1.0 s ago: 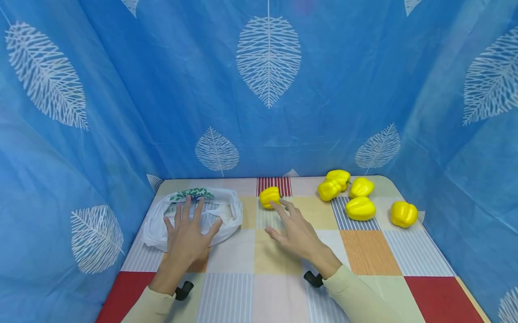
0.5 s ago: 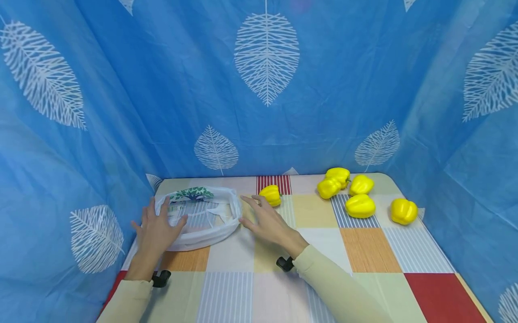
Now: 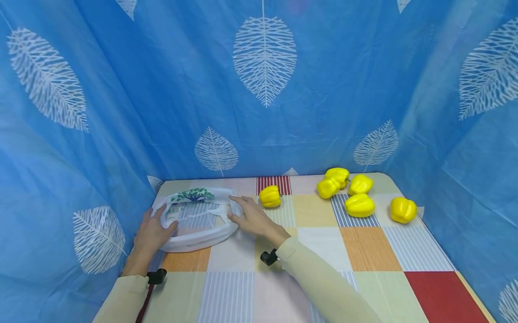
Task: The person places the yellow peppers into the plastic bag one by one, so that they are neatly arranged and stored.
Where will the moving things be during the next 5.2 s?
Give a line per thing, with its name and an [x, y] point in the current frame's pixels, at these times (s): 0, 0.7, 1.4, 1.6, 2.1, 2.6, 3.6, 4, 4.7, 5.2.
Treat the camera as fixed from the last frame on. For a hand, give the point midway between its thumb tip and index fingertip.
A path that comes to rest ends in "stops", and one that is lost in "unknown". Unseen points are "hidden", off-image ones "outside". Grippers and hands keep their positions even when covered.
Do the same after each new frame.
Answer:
white plastic bag: [197, 218] [209, 227] [229, 237] [235, 238] [250, 242] [264, 245] [279, 246] stops
left hand: [168, 216] [177, 227] [193, 233] [198, 234] [211, 236] [223, 239] [242, 240] stops
right hand: [230, 206] [242, 216] [263, 229] [270, 231] [289, 234] [305, 236] [295, 196] [273, 188] [269, 193] [270, 194]

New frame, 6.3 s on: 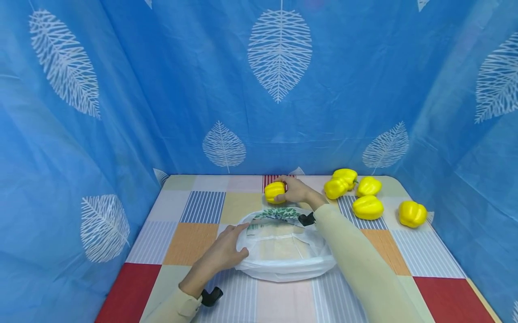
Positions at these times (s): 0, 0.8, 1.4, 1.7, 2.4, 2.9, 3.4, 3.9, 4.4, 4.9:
yellow bell pepper: [276, 193] [280, 185] [280, 195] [279, 202] [271, 218] [265, 224] [261, 228] stops
right hand: [277, 191] [281, 183] [279, 193] [277, 201] [269, 218] [263, 226] stops

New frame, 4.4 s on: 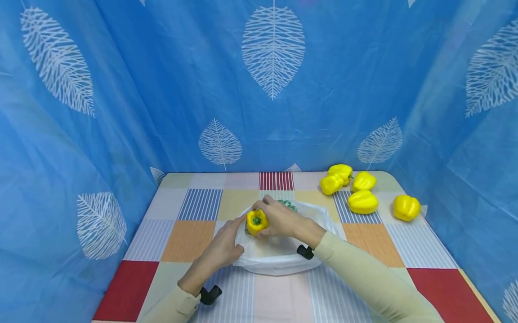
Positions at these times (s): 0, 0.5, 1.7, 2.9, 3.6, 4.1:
right hand: [257, 224] [258, 224] [292, 188] [327, 178] [328, 181] [329, 184]

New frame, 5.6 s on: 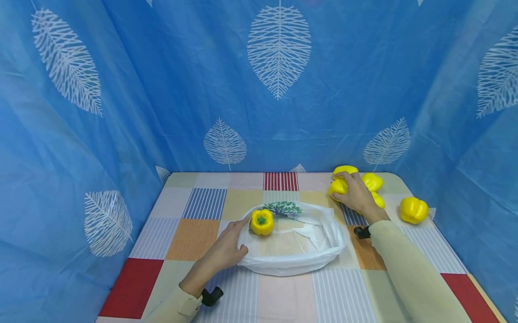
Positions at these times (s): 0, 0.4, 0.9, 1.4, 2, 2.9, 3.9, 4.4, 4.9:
yellow bell pepper: [338, 188] [338, 189] [335, 190] [329, 187] [319, 189] [301, 200] [292, 212] [287, 215] [285, 218]
right hand: [337, 185] [337, 184] [333, 186] [328, 183] [319, 185] [300, 198] [291, 211] [286, 215] [285, 217]

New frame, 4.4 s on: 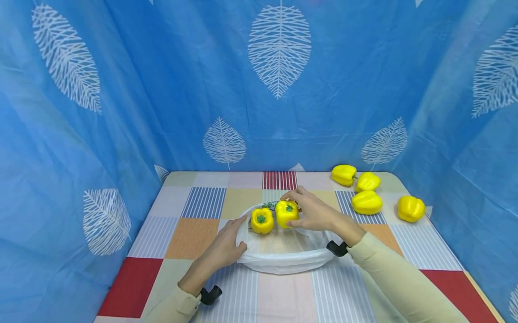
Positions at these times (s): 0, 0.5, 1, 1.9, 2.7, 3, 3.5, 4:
right hand: [286, 213] [285, 216] [284, 216] [284, 216] [294, 208] [306, 201] [335, 195] [356, 193]

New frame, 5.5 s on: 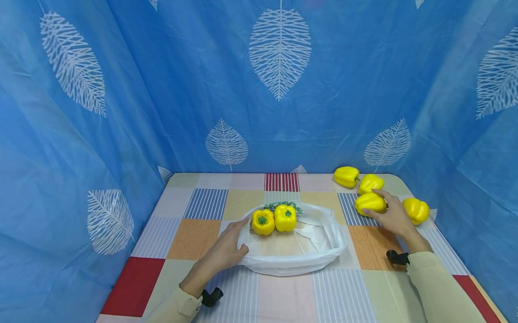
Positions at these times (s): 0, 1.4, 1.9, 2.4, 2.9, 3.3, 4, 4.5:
yellow bell pepper: [370, 205] [369, 205] [368, 204] [366, 203] [363, 203] [359, 201] [352, 200] [346, 200]
right hand: [373, 199] [373, 203] [372, 201] [369, 200] [366, 198] [362, 198] [355, 196] [350, 197]

